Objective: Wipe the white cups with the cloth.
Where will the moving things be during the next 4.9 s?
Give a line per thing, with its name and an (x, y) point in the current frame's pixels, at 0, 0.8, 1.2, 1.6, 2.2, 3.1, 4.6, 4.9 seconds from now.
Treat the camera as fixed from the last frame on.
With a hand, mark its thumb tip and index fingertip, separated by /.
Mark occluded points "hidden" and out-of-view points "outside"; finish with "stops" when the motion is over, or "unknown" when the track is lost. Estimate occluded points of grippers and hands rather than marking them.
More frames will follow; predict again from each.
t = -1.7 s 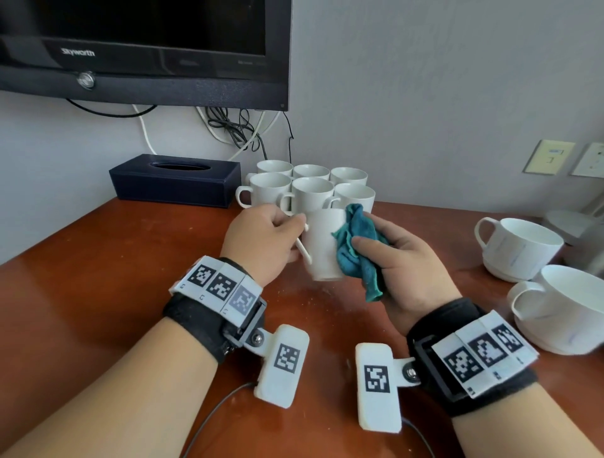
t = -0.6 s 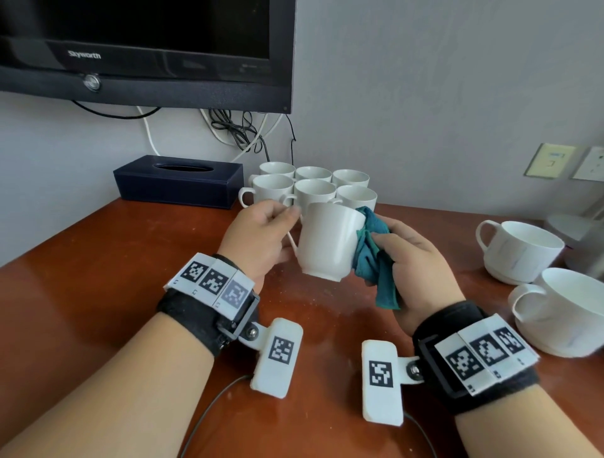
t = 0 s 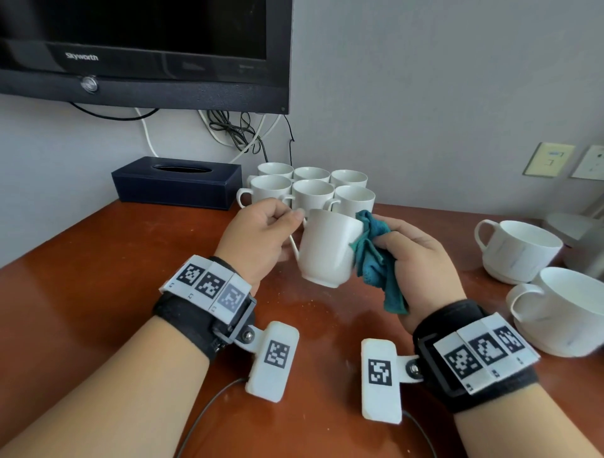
white cup with handle: (328, 248) (319, 219) (343, 234) (382, 243) (403, 251) (412, 213) (382, 192) (382, 192)
teal cloth: (377, 258) (367, 271) (381, 274) (430, 278) (441, 283) (418, 250) (386, 232) (387, 229)
left hand: (300, 211)/(298, 227) (287, 213)/(297, 208) (314, 209)/(315, 210) (355, 223)/(356, 221) (383, 244)/(384, 235) (394, 214)/(396, 219) (373, 213)/(357, 195) (375, 207)/(359, 189)
right hand: (380, 245)/(361, 227) (361, 236)/(343, 239) (377, 256)/(360, 229) (398, 249)/(400, 245) (429, 250)/(427, 260) (408, 222)/(406, 224) (381, 208)/(383, 200) (385, 208)/(378, 211)

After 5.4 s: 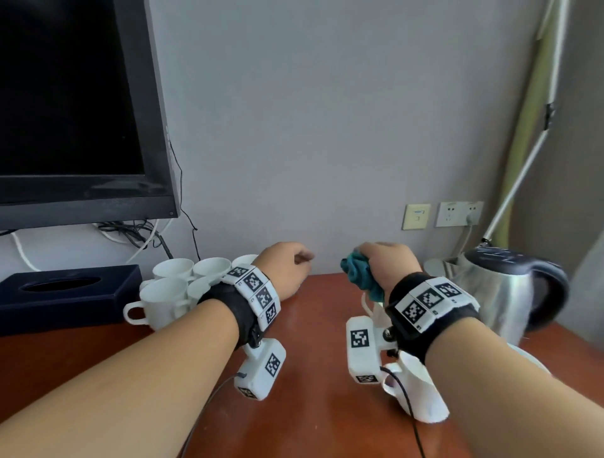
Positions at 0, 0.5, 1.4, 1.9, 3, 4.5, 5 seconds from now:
white cup with handle: (377, 310) (377, 310) (380, 308) (293, 337) (197, 395) (195, 417) (175, 392)
teal cloth: (361, 273) (438, 292) (438, 291) (345, 302) (246, 366) (221, 377) (212, 386)
left hand: (310, 263)/(316, 256) (354, 293)/(369, 271) (358, 283)/(353, 298) (262, 304)/(259, 326) (188, 337)/(178, 375) (191, 340)/(204, 362) (165, 327)/(176, 356)
right hand: (360, 255)/(355, 265) (431, 268)/(428, 278) (426, 262)/(423, 277) (340, 299)/(334, 284) (245, 340)/(233, 315) (209, 368)/(198, 350) (201, 370)/(196, 354)

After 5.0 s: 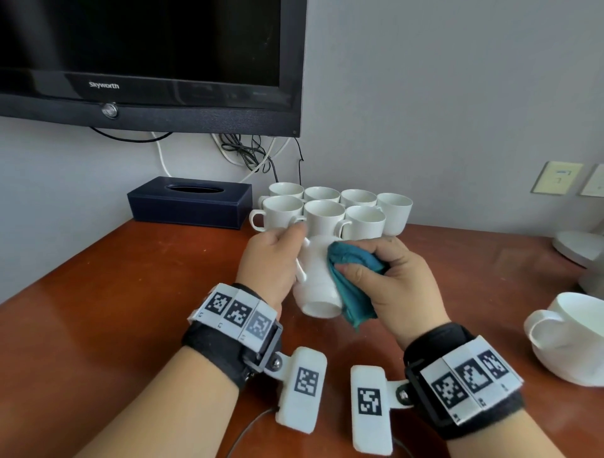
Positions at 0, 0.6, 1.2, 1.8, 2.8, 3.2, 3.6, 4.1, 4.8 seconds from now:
white cup with handle: (318, 278) (311, 267) (316, 266) (328, 280) (333, 284) (332, 279) (326, 263) (337, 293) (326, 260)
teal cloth: (353, 280) (345, 287) (350, 264) (357, 259) (361, 260) (375, 262) (352, 256) (341, 253) (356, 250)
left hand: (307, 221)/(313, 250) (289, 223)/(300, 242) (283, 223)/(295, 239) (306, 225)/(314, 240) (311, 232)/(306, 257) (303, 228)/(301, 253) (290, 219)/(292, 239) (322, 226)/(326, 252) (290, 222)/(294, 243)
right hand: (339, 265)/(343, 246) (331, 273)/(332, 246) (347, 256)/(343, 226) (362, 245)/(347, 233) (364, 237)/(344, 254) (370, 246)/(361, 224) (359, 249)/(345, 225) (339, 262)/(334, 235) (364, 242)/(351, 221)

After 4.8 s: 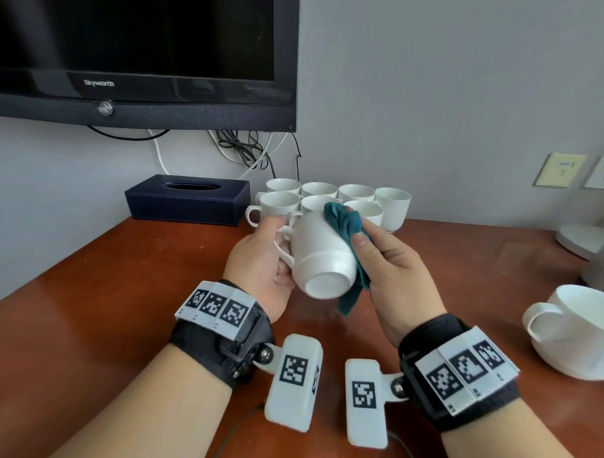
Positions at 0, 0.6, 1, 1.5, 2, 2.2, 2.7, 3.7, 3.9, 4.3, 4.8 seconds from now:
white cup with handle: (321, 255) (338, 269) (348, 283) (347, 257) (317, 238) (327, 242) (338, 238) (311, 231) (315, 237) (345, 248) (314, 237)
teal cloth: (350, 244) (372, 256) (376, 269) (385, 264) (353, 247) (358, 243) (369, 236) (344, 244) (346, 249) (374, 236) (346, 251)
left hand: (284, 217)/(288, 238) (315, 229)/(322, 241) (361, 283)/(350, 238) (357, 273)/(344, 224) (342, 239)/(305, 217) (352, 252)/(318, 219) (345, 240)/(321, 216) (332, 228)/(301, 213) (340, 238)/(306, 221) (351, 254)/(330, 225) (335, 242)/(307, 223)
right hand: (358, 235)/(345, 214) (375, 231)/(355, 229) (373, 241)/(355, 241) (386, 232)/(372, 223) (360, 236)/(347, 213) (365, 226)/(351, 210) (378, 226)/(358, 209) (390, 208)/(341, 214) (379, 219)/(337, 219) (398, 215)/(349, 216) (372, 218)/(336, 219)

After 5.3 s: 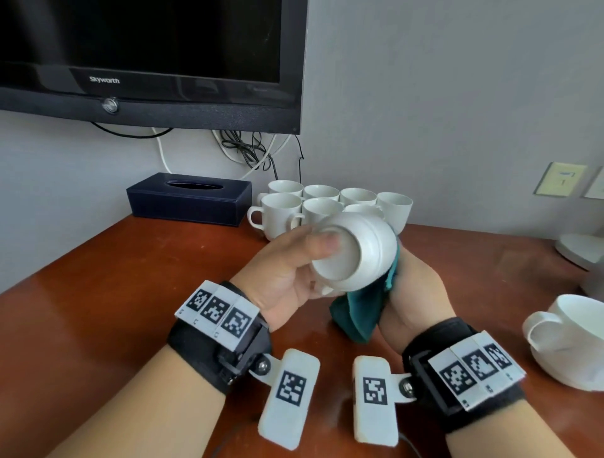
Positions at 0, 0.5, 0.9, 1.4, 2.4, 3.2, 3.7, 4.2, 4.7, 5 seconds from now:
white cup with handle: (353, 250) (317, 228) (333, 239) (352, 254) (344, 233) (340, 257) (324, 239) (326, 238) (331, 236) (343, 255)
teal cloth: (366, 302) (347, 261) (364, 243) (389, 239) (366, 280) (386, 229) (371, 243) (360, 251) (376, 246) (382, 241)
left hand: (350, 236)/(353, 234) (321, 218)/(320, 215) (344, 261)/(314, 219) (347, 293)/(332, 229) (359, 267)/(323, 210) (349, 296)/(327, 223) (340, 276)/(315, 215) (342, 269)/(318, 210) (324, 242)/(339, 237) (334, 245)/(342, 256)
right hand: (381, 238)/(357, 237) (364, 243)/(353, 218) (373, 236)/(360, 211) (407, 214)/(360, 212) (379, 246)/(364, 234) (400, 227)/(374, 215) (391, 228)/(356, 217) (408, 222)/(344, 216) (428, 219)/(365, 209) (424, 217)/(361, 210)

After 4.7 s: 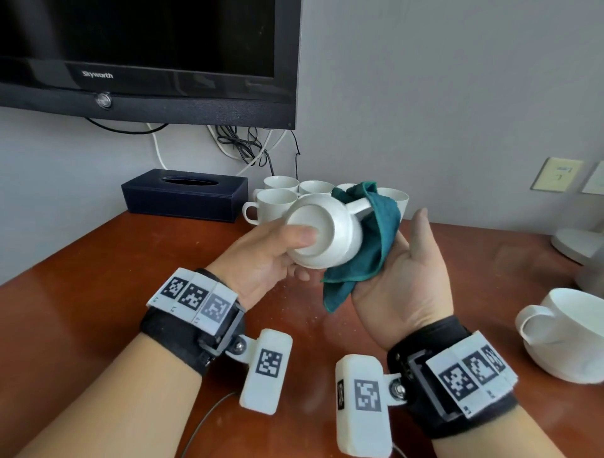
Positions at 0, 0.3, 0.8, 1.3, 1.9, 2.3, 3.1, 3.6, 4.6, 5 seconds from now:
white cup with handle: (324, 230) (335, 249) (334, 246) (324, 225) (327, 231) (320, 241) (396, 233) (412, 237) (401, 229) (401, 225)
teal cloth: (369, 241) (375, 236) (379, 258) (359, 294) (364, 280) (359, 271) (419, 268) (426, 281) (409, 267) (410, 259)
left hand: (316, 236)/(332, 232) (325, 239)/(335, 250) (321, 233)/(331, 247) (305, 209)/(325, 224) (310, 207)/(326, 217) (322, 217)/(317, 208) (384, 216)/(377, 230) (392, 235)/(390, 242) (381, 230)/(389, 230) (385, 236)/(394, 231)
right hand: (420, 213)/(358, 203) (417, 211)/(354, 205) (401, 225)/(376, 221) (361, 224)/(332, 235) (348, 238)/(351, 249) (342, 244)/(346, 252) (414, 229)/(416, 230) (435, 244)/(437, 230) (412, 243)/(408, 227) (412, 241)/(403, 222)

